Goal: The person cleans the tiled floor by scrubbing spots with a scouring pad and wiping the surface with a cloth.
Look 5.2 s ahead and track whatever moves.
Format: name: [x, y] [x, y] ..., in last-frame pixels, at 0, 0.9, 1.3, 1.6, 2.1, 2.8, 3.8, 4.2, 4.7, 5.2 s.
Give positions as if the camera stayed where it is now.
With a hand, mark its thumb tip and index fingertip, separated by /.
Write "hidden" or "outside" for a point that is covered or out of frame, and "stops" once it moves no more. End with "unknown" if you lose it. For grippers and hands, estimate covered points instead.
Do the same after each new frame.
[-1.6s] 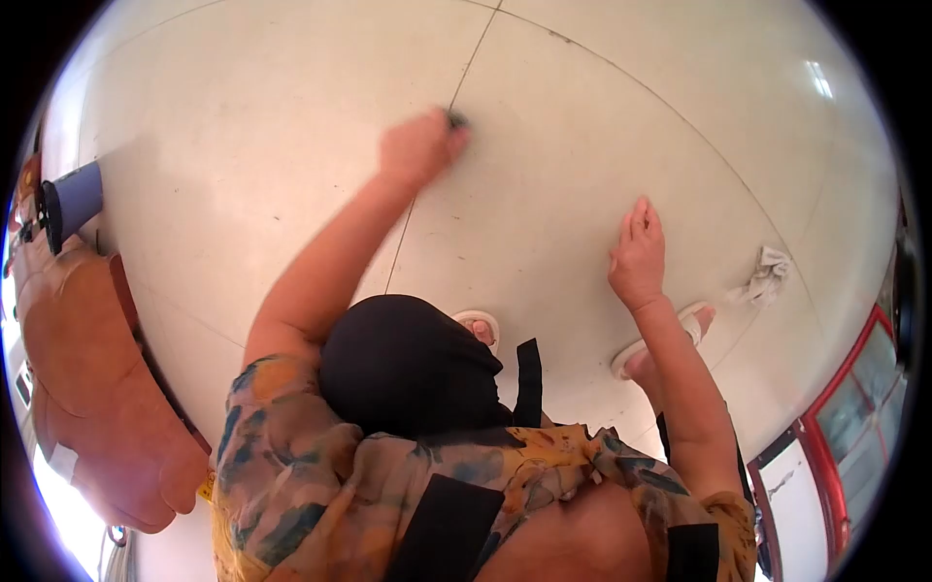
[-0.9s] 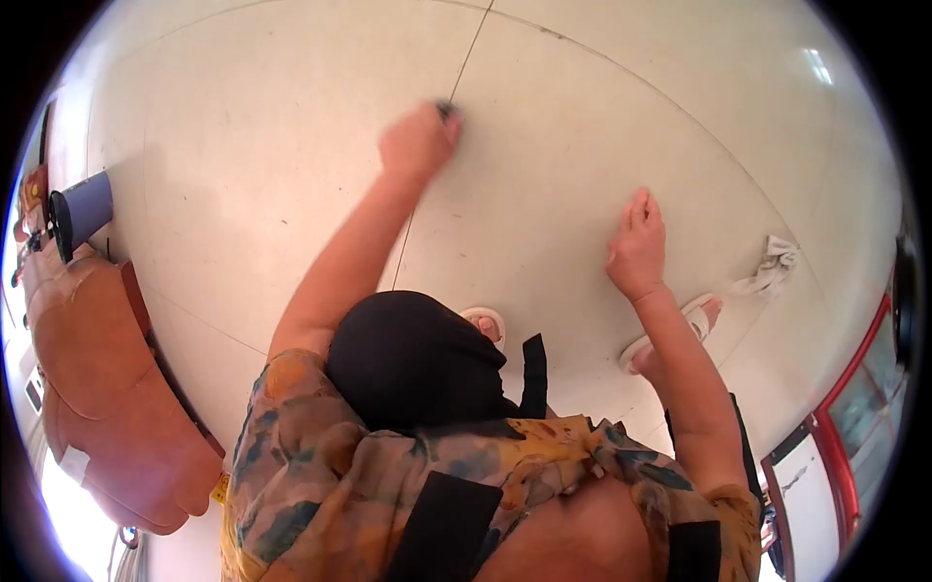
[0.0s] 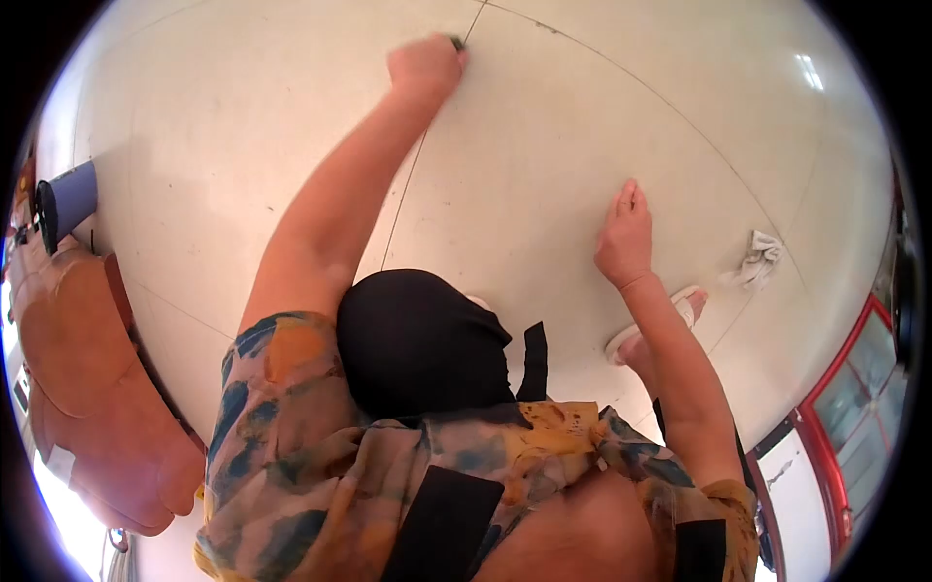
dark steel wool scouring pad: [456, 45] [575, 144] [473, 223] [433, 173] [406, 177] [266, 181] [378, 236] [405, 200] [293, 63] [318, 109]
left hand: [477, 66]/[450, 68] [567, 151]/[549, 140] [465, 229]/[450, 220] [447, 198]/[421, 194] [411, 195]/[386, 196] [288, 181]/[281, 191] [373, 231]/[350, 233] [406, 213]/[384, 211] [306, 73]/[295, 86] [312, 106]/[294, 116]
right hand: [615, 227]/[620, 193] [613, 228]/[623, 193] [612, 226]/[621, 195] [613, 228]/[619, 199] [612, 228]/[619, 195] [608, 227]/[616, 197] [604, 228]/[614, 199] stops

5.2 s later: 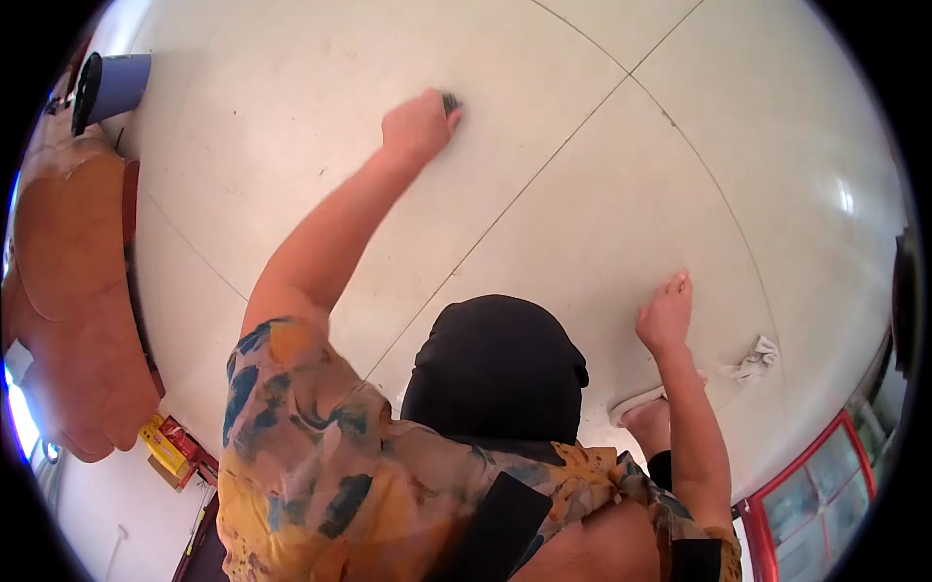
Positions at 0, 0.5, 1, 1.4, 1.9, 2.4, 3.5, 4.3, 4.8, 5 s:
dark steel wool scouring pad: [449, 103] [488, 164] [517, 109] [560, 153] [587, 212] [627, 207] [630, 263] [536, 358] [635, 346] [656, 378]
left hand: [447, 98]/[419, 99] [487, 163]/[462, 153] [531, 130]/[501, 125] [568, 175]/[542, 162] [585, 232]/[570, 214] [623, 226]/[611, 207] [630, 285]/[617, 272] [539, 361]/[520, 356] [634, 360]/[625, 351] [649, 384]/[647, 375]
right hand: [651, 308]/[672, 281] [651, 307]/[671, 287] [657, 307]/[673, 288] [661, 309]/[671, 295] [680, 322]/[683, 300] [686, 474]/[679, 462] [666, 436]/[658, 433] [661, 399]/[654, 398] stops

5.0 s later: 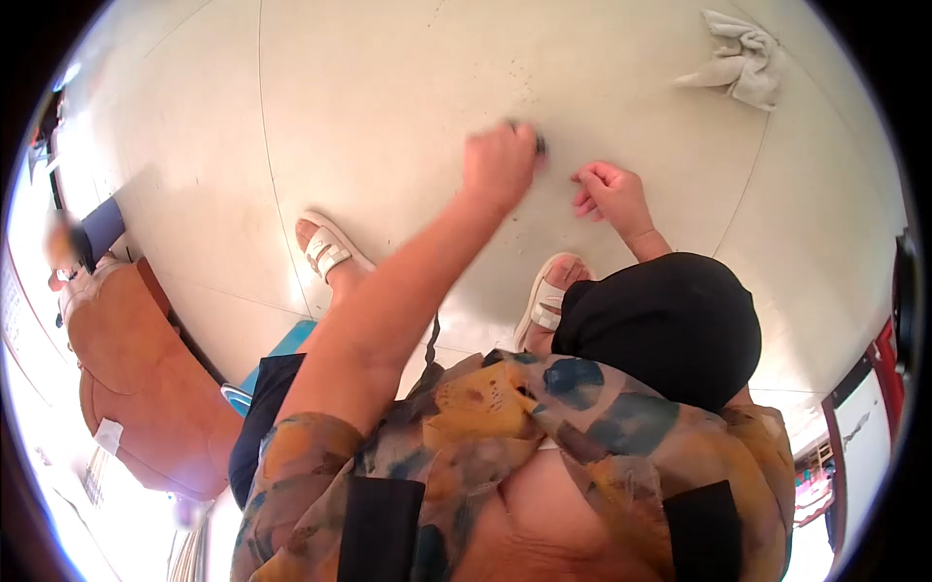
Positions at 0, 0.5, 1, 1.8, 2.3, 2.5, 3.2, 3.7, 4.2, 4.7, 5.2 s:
dark steel wool scouring pad: [534, 143] [324, 150] [253, 306] [419, 199] [548, 30] [486, 145] [495, 133] [463, 145] [414, 104] outside [409, 23]
off-white cleaning cloth: [741, 61] [686, 42] [592, 68] [493, 287] stops
left hand: [532, 158]/[510, 145] [339, 151]/[311, 157] [254, 298]/[257, 306] [426, 222]/[401, 186] [352, 208]/[326, 191] [339, 207]/[309, 195] [347, 199]/[311, 193] stops
right hand: [586, 173]/[579, 181] [676, 36]/[692, 16] [625, 64]/[609, 45] [455, 209]/[429, 184] [551, 53]/[538, 33] [509, 112]/[499, 111] [520, 115]/[510, 113] [479, 127]/[478, 122] [430, 79]/[423, 79] outside [429, 6]/[434, 6]

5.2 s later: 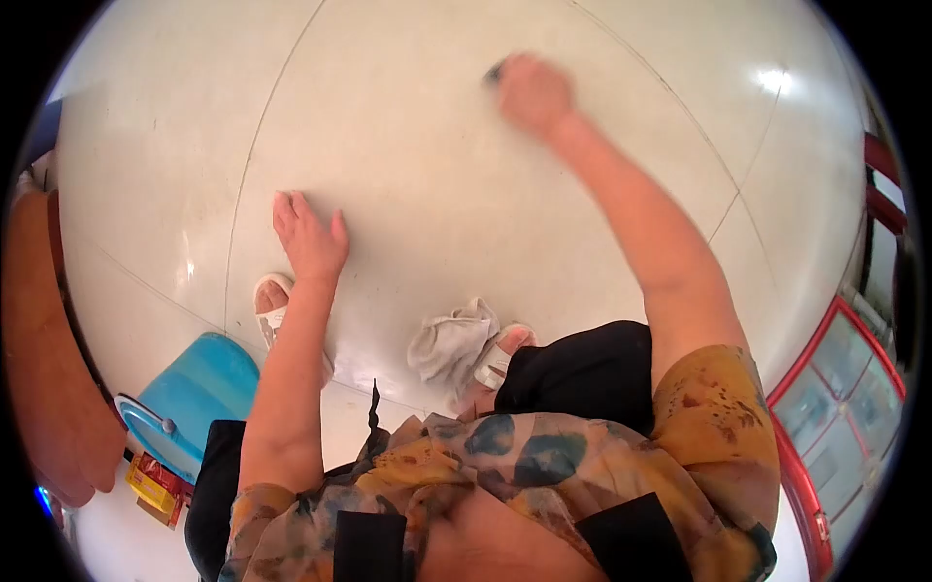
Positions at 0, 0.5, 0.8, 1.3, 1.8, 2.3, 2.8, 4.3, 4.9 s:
dark steel wool scouring pad: [495, 74] [512, 57] [541, 40] [624, 0] [360, 21] outside outside [273, 50] [417, 167]
left hand: [333, 215]/[296, 194] [335, 215]/[295, 194] [342, 215]/[294, 193] [365, 205]/[307, 166] stops
right hand: [525, 73]/[525, 73] [524, 70]/[524, 68] [541, 61]/[542, 58] [617, 8]/outside outside outside outside [304, 45]/[302, 46] [436, 146]/[434, 145]

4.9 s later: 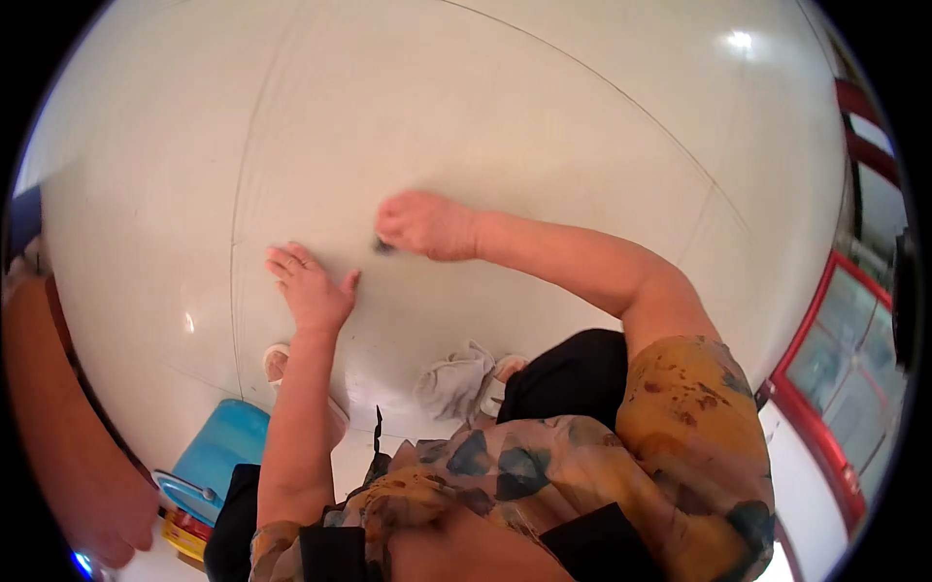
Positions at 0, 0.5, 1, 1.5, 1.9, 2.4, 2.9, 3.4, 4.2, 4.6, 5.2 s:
dark steel wool scouring pad: [384, 242] [476, 258] [488, 258] [503, 281] [493, 271] [523, 295] [533, 355] [548, 310] [617, 368] [591, 303] [572, 290]
left hand: [350, 273]/[290, 245] [351, 273]/[293, 246] [353, 274]/[296, 245] [292, 282]/[274, 258] [210, 415]/[200, 375] [178, 413]/[171, 374] [194, 376]/[188, 337] [224, 346]/[219, 305] [237, 332]/[231, 300] [415, 364]/[426, 338] [444, 383]/[457, 373]
right hand: [398, 218]/[396, 216] [531, 254]/[526, 248] [532, 269]/[525, 254] [572, 283]/[567, 267] [559, 281]/[560, 260] [577, 333]/[577, 317] [569, 382]/[569, 363] [589, 350]/[595, 331] [623, 388]/[633, 379] [622, 349]/[634, 338] [610, 335]/[620, 321]

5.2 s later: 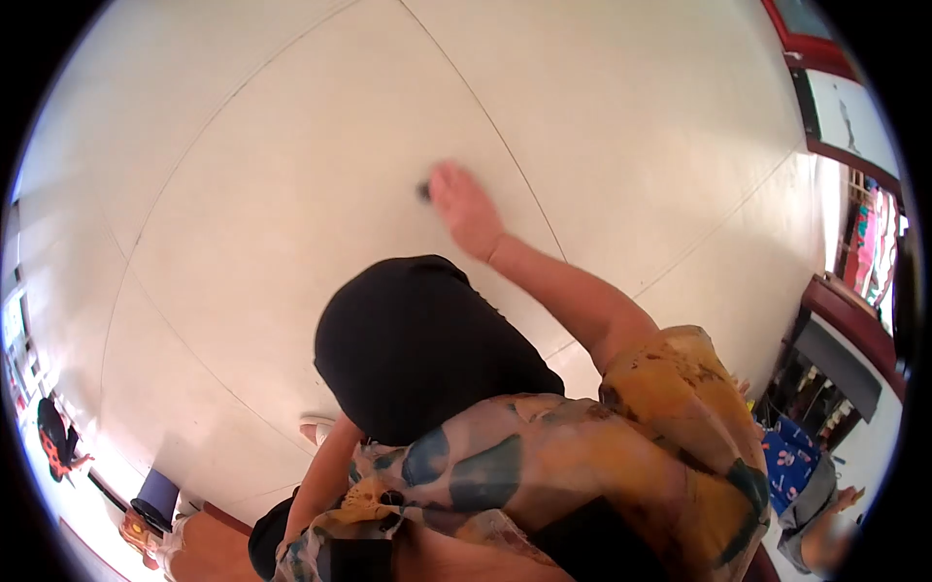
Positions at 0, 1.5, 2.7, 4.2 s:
dark steel wool scouring pad: [427, 191] [340, 282] stops
off-white cleaning cloth: hidden [640, 87] [307, 119] [276, 51]
left hand: [375, 369]/[375, 355] [330, 254]/[289, 213] [312, 263]/[282, 224] [278, 351]/[276, 356]
right hand: [441, 202]/[436, 180] [610, 80]/[629, 70] [320, 156]/[315, 163] [283, 53]/[294, 29]

